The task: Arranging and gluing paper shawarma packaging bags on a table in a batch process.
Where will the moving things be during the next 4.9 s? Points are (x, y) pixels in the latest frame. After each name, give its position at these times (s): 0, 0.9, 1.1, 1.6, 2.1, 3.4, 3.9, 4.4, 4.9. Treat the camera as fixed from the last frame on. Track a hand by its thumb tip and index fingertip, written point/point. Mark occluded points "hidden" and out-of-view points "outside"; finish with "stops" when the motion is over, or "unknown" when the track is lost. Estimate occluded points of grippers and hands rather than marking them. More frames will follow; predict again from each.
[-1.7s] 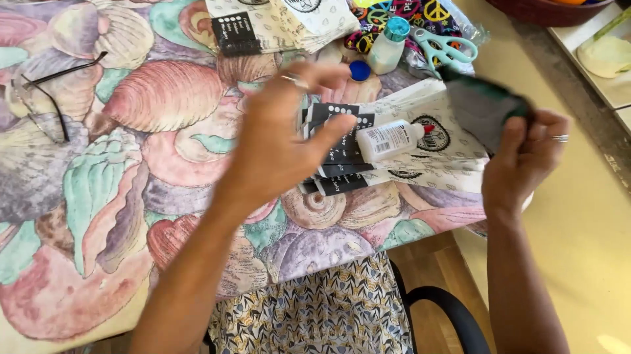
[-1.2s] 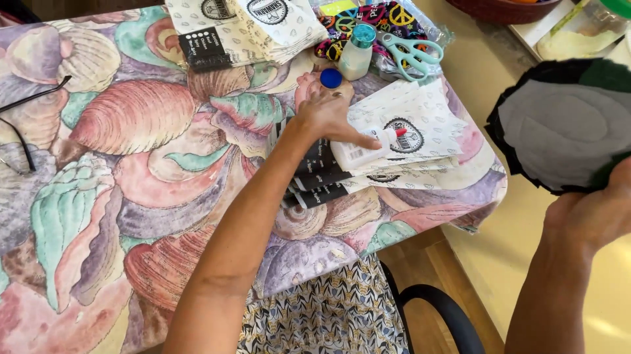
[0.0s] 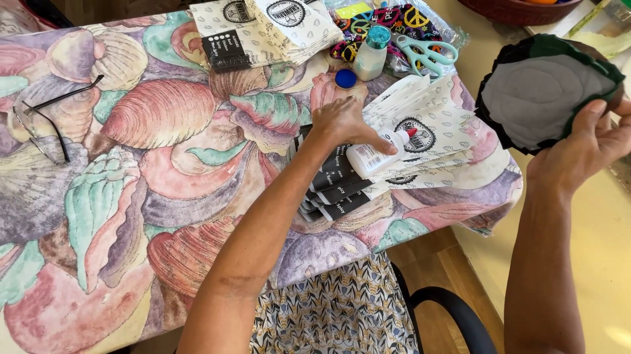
round brown and grey cloth pad: (547, 93) (527, 116) (492, 143) (485, 275) (353, 307) stops
white glue bottle with red tip: (376, 154) (376, 158) (374, 158) (374, 162) (345, 171) hidden hidden (435, 156) (415, 168)
stack of shawarma paper bags: (389, 149) (388, 152) (385, 151) (384, 155) (356, 159) (94, 223) (95, 226) (77, 245) (77, 245)
left hand: (397, 150)/(355, 103) (400, 150)/(355, 105) (402, 146)/(357, 123) (395, 157)/(354, 99) (359, 164)/(318, 147) (57, 239)/(57, 234) (113, 254)/(101, 223) (293, 213)/(279, 186) (304, 271)/(293, 255)
right hand: (600, 105)/(617, 99) (565, 131)/(562, 132) (503, 178)/(498, 174) (524, 272)/(530, 268) (349, 316)/(344, 305) unknown

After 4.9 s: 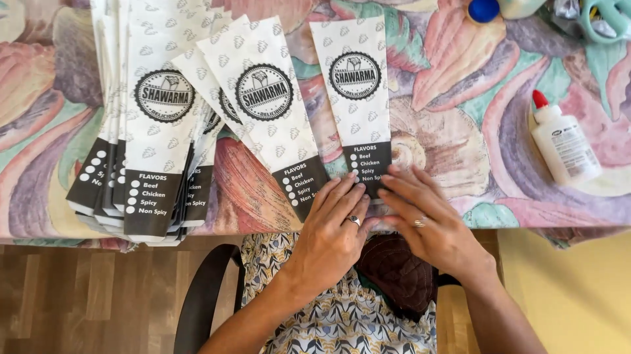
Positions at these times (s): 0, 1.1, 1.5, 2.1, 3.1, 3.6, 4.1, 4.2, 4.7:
white glue bottle with red tip: (565, 146) (565, 146) (565, 146) (617, 150) (619, 142) stops
shawarma paper bag: (359, 103) (379, 129) (387, 122) (483, 127) (493, 124) (534, 131) stops
shawarma paper bag: (273, 118) (273, 118) (273, 118) (273, 118) (279, 120) (411, 118) (406, 123) stops
left hand: (377, 221)/(368, 201) (384, 219)/(386, 214) (385, 221)/(390, 209) (477, 215)/(480, 199) (335, 211)/(346, 178) (406, 213)/(417, 193) (396, 241)/(393, 236) (397, 241)/(399, 234) (408, 222)/(403, 217)
right hand: (393, 213)/(386, 194) (406, 220)/(411, 218) (418, 213)/(417, 203) (592, 173)/(624, 162) (490, 215)/(488, 200) (477, 218)/(474, 207) (407, 238)/(409, 223) (413, 235)/(414, 226) (416, 224)/(421, 221)

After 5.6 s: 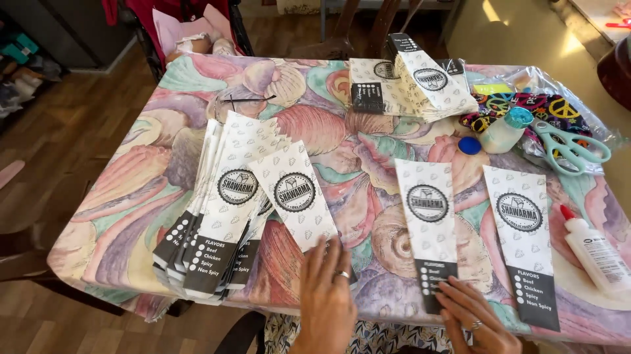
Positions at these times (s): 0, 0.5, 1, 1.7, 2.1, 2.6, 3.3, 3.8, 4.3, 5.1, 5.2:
shawarma paper bag: (430, 232) (462, 231) (462, 234) (462, 234) (462, 234) (462, 233) (468, 233) (479, 238) (479, 239) (485, 240) (485, 242)
shawarma paper bag: (305, 211) (390, 227) (398, 232) (405, 232) (406, 233) (405, 232) (425, 229) (431, 234) stops
left hand: (355, 285)/(357, 254) (402, 314)/(430, 285) (411, 325)/(407, 304) (421, 321)/(411, 317) (414, 312)/(413, 304) (404, 308)/(413, 288) (430, 315)/(436, 292) (430, 318)/(439, 296) (433, 318)/(443, 297) (374, 284)/(386, 248) (300, 261)/(306, 215)
right hand: (445, 316)/(438, 296) (478, 304)/(469, 286) (408, 329)/(407, 306) (422, 320)/(416, 314) (422, 313)/(423, 312) (472, 305)/(474, 292) (490, 313)/(487, 295) (495, 319)/(498, 304) (515, 312)/(526, 292) (469, 322)/(476, 296) (448, 327)/(453, 297)

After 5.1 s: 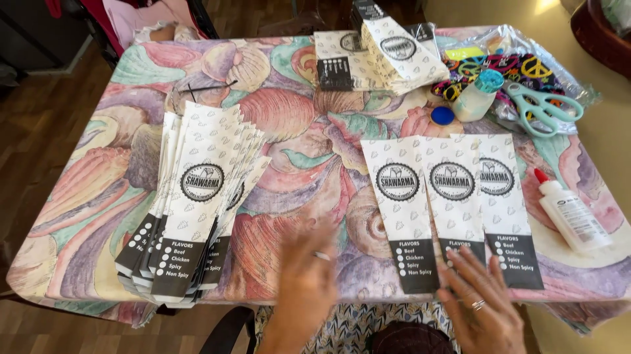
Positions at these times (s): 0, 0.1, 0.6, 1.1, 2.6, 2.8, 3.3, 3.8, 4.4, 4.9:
shawarma paper bag: (196, 203) (196, 203) (304, 218) (365, 218) (364, 211) stops
shawarma paper bag: hidden hidden (196, 189) (196, 189) (196, 189) (196, 189) (195, 190) (322, 217) (325, 208) (324, 213)
left hand: (346, 265)/(355, 228) (272, 250)/(271, 203) (326, 265)/(322, 213) (369, 262)/(391, 232) (370, 286)/(369, 283) (364, 290)/(369, 282) (233, 224)/(191, 208) (324, 271)/(333, 243) (327, 283)/(323, 274) (332, 300)/(330, 292)
right hand: (443, 292)/(448, 265) (423, 298)/(426, 269) (422, 298)/(415, 272) (422, 297)/(416, 273) (387, 293)/(386, 286) (391, 292)/(388, 286) (394, 291)/(380, 280) (396, 293)/(380, 280) (364, 300)/(359, 285) (344, 300)/(340, 290)

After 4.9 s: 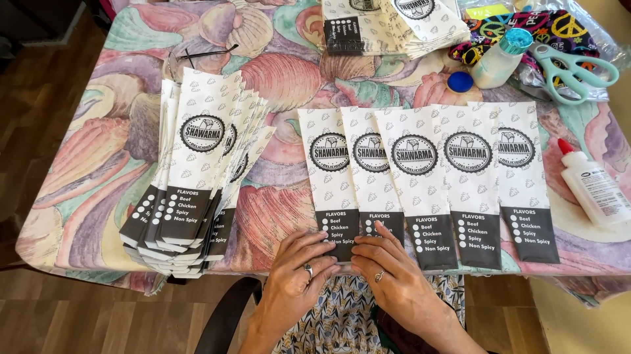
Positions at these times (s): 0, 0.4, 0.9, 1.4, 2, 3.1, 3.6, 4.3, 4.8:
shawarma paper bag: (197, 157) (197, 157) (195, 157) (280, 184) (287, 183) (292, 181) (298, 190) stops
left hand: (342, 270)/(340, 263) (332, 258)/(334, 251) (245, 201)/(189, 181) (299, 233)/(295, 207) (293, 238)/(294, 218) (294, 256)/(292, 252) (232, 217)/(223, 199) (207, 192)/(184, 180) (190, 182)/(187, 173)
right hand: (354, 270)/(349, 261) (354, 260)/(349, 254) (353, 260)/(342, 254) (353, 262)/(340, 249) (354, 264)/(340, 250) (305, 255)/(307, 255) (316, 254)/(298, 251) stops

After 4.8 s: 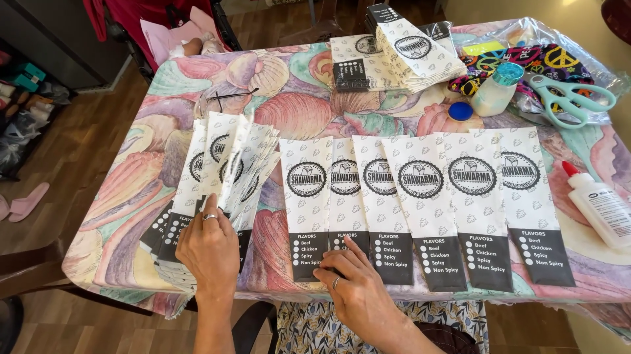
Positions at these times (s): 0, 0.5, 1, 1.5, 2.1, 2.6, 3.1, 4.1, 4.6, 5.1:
stack of shawarma paper bags: (217, 197) (217, 197) (217, 197) (217, 197) (217, 197) (217, 197) (213, 195) (222, 200) (223, 200) (182, 199)
shawarma paper bag: (227, 187) (226, 190) (207, 184) (162, 160) (271, 179) (299, 206) (291, 206) stops
left hand: (214, 206)/(212, 198) (224, 205)/(217, 215) (193, 222)/(203, 205) (228, 230)/(175, 177) (263, 235)/(278, 207) (291, 258)/(285, 229) (248, 208)/(198, 161) (223, 216)/(179, 214) (225, 217)/(190, 214) (185, 225)/(165, 205)

